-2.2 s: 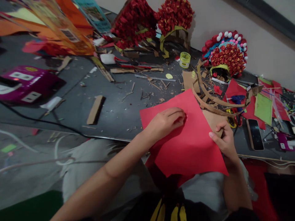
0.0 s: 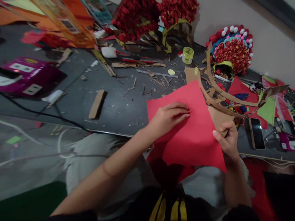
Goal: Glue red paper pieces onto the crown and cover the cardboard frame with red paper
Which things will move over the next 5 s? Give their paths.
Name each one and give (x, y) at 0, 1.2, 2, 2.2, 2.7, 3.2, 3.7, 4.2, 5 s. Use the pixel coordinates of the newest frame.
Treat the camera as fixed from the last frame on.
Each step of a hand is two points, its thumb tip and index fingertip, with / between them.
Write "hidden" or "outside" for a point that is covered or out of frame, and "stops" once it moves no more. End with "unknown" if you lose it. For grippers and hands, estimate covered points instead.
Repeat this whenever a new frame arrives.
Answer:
red paper sheet: (188, 129) (186, 130) (185, 128) (185, 127) (186, 125) (189, 122) (184, 119) (182, 119) (183, 126)
left hand: (188, 115)/(189, 114) (187, 116)/(189, 116) (184, 111)/(186, 111) (183, 109)/(184, 111) (181, 107)/(182, 110) (171, 106)/(172, 111) (149, 93)/(153, 103) (152, 87)/(156, 93) (185, 114)/(188, 112)

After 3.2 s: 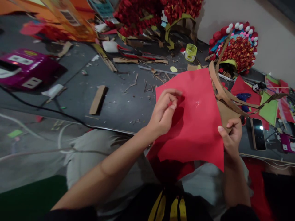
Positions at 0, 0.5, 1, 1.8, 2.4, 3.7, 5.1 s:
red paper sheet: (191, 120) (187, 118) (184, 118) (185, 124) (186, 125) (187, 131) (185, 128)
cardboard crown frame: (230, 101) (228, 100) (227, 100) (223, 103) (224, 103) (223, 105) (223, 107)
left hand: (173, 104)/(175, 109) (152, 90)/(155, 100) (155, 84)/(158, 90) (187, 113)/(190, 111) (189, 115)/(191, 112) (189, 113)/(190, 113) (189, 116)/(190, 114)
right hand: (219, 126)/(226, 128) (217, 128)/(224, 129) (215, 128)/(222, 129) (213, 131)/(218, 133) (215, 131)/(221, 133) (215, 133)/(223, 134) (212, 133)/(218, 136)

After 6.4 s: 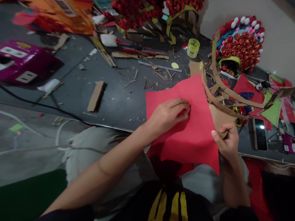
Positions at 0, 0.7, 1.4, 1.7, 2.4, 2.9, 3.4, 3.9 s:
left hand: (188, 109)/(189, 109) (184, 104)/(185, 108) (180, 97)/(181, 97) (190, 110)/(189, 110) (187, 113)/(188, 111) (187, 108)/(187, 110) (179, 101)/(181, 106) (189, 110)/(191, 108)
right hand: (214, 131)/(220, 135) (214, 131)/(220, 135) (214, 131)/(220, 134) (213, 132)/(219, 136) (207, 132)/(213, 136) (210, 131)/(216, 134) (213, 130)/(219, 133) (215, 131)/(221, 134)

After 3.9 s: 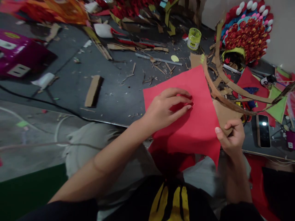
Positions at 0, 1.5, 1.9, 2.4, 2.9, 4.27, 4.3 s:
left hand: (190, 105)/(192, 103) (188, 106)/(188, 108) (187, 106)/(188, 108) (188, 105)/(189, 106) (190, 108)/(190, 108) stops
right hand: (217, 128)/(223, 131) (211, 129)/(217, 133) (212, 130)/(218, 131) (213, 129)/(220, 132) (212, 130)/(218, 132) stops

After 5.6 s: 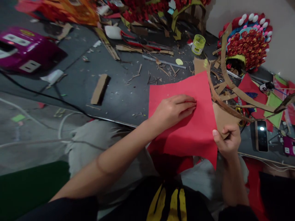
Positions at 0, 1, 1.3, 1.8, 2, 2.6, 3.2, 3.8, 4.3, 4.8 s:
red paper sheet: (186, 119) (185, 118) (185, 118) (188, 114) (188, 113) (187, 117) (187, 118) (188, 119) (187, 121) (189, 123)
left hand: (194, 109)/(195, 107) (190, 101)/(191, 105) (188, 101)/(189, 104) (175, 93)/(176, 103) (187, 95)/(187, 94) (192, 106)/(194, 105) (194, 108)/(195, 109) (193, 107)/(196, 107) (192, 109)/(195, 108) (193, 110)/(196, 109)

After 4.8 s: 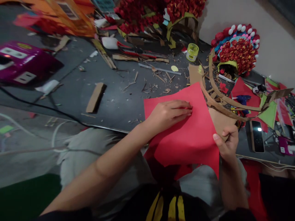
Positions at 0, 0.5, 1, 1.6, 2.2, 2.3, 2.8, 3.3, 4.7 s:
red paper sheet: (184, 128) (181, 124) (179, 123) (179, 121) (180, 119) (180, 119) (178, 124) (177, 124) (184, 119)
cardboard crown frame: (224, 106) (222, 104) (221, 103) (222, 102) (223, 101) (223, 102) (220, 103) (221, 101) (228, 101)
left hand: (188, 114)/(191, 113) (188, 114)/(189, 114) (189, 114)/(186, 115) (185, 111)/(186, 113) (188, 112)/(189, 112) (188, 114)/(188, 113) (188, 112)/(186, 115) (185, 109)/(184, 112) (171, 100)/(172, 107)
right hand: (215, 134)/(221, 137) (212, 134)/(217, 138) (208, 135)/(214, 141) (210, 135)/(215, 141) (209, 135)/(215, 142) (208, 136)/(212, 142) (203, 137)/(207, 142) (206, 134)/(210, 139) (213, 134)/(220, 139)

